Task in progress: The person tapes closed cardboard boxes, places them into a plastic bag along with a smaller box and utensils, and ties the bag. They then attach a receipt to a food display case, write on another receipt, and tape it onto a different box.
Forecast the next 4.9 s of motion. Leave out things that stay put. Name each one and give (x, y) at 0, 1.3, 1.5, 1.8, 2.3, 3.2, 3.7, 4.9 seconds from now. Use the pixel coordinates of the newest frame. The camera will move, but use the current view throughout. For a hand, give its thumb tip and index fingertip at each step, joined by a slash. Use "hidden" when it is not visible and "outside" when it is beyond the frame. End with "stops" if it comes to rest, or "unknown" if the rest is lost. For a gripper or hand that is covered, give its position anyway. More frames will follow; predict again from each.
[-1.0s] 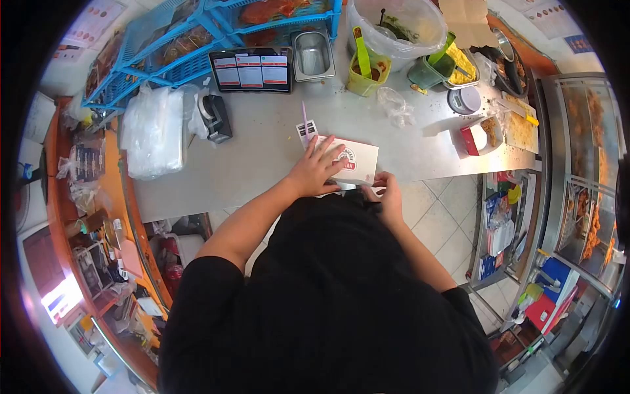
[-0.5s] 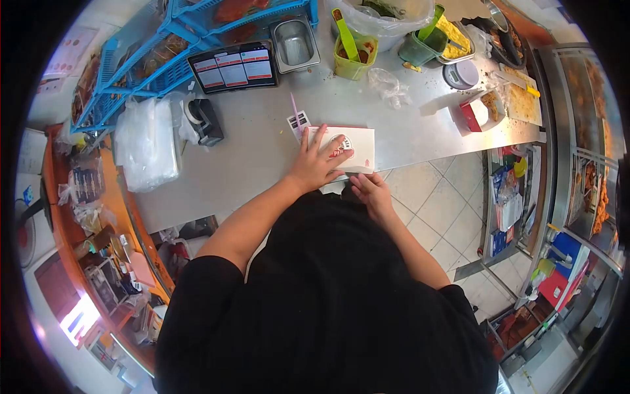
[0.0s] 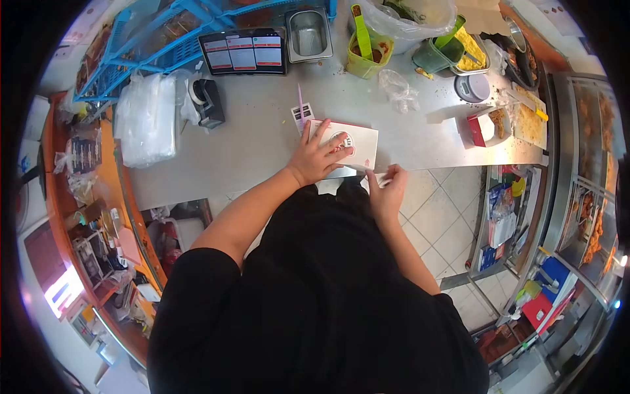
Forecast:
white and red takeout box with chicken and rice: (488, 126) (488, 126) (488, 126) (488, 126) (488, 126) (488, 126) (488, 126) (471, 135)
strip of clear tape: hidden (202, 107) (205, 109) (215, 126) (247, 156) (324, 164) hidden hidden
left hand: (340, 165)/(351, 149) (203, 105)/(205, 109) (201, 107)/(208, 109) (216, 126)/(219, 131) (243, 148)/(247, 151) (332, 161)/(330, 165) (429, 139)/(421, 140) (469, 134)/(448, 129)
right hand: (369, 172)/(388, 161) (361, 165)/(350, 147) (361, 166)/(350, 147) (360, 166)/(351, 147) (361, 167)/(352, 147) (355, 170)/(341, 153) (531, 81)/(530, 76) (481, 130)/(478, 122)

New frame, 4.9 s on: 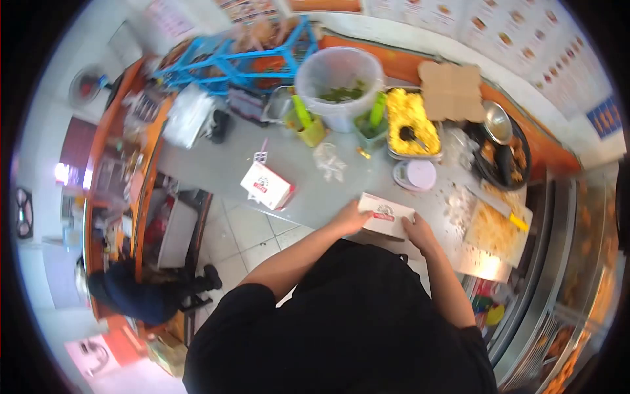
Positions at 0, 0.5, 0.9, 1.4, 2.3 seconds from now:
white and red takeout box with chicken and rice: (385, 217) (383, 226) (380, 222) (334, 197) (315, 202)
left hand: (374, 211)/(361, 204) (367, 238)/(381, 216) (364, 236)/(379, 221) (222, 141)/(221, 135) (212, 144)/(211, 145)
right hand: (401, 215)/(412, 211) (388, 244)/(388, 217) (385, 244)/(383, 220) (334, 222)/(337, 200) (312, 226)/(318, 206)

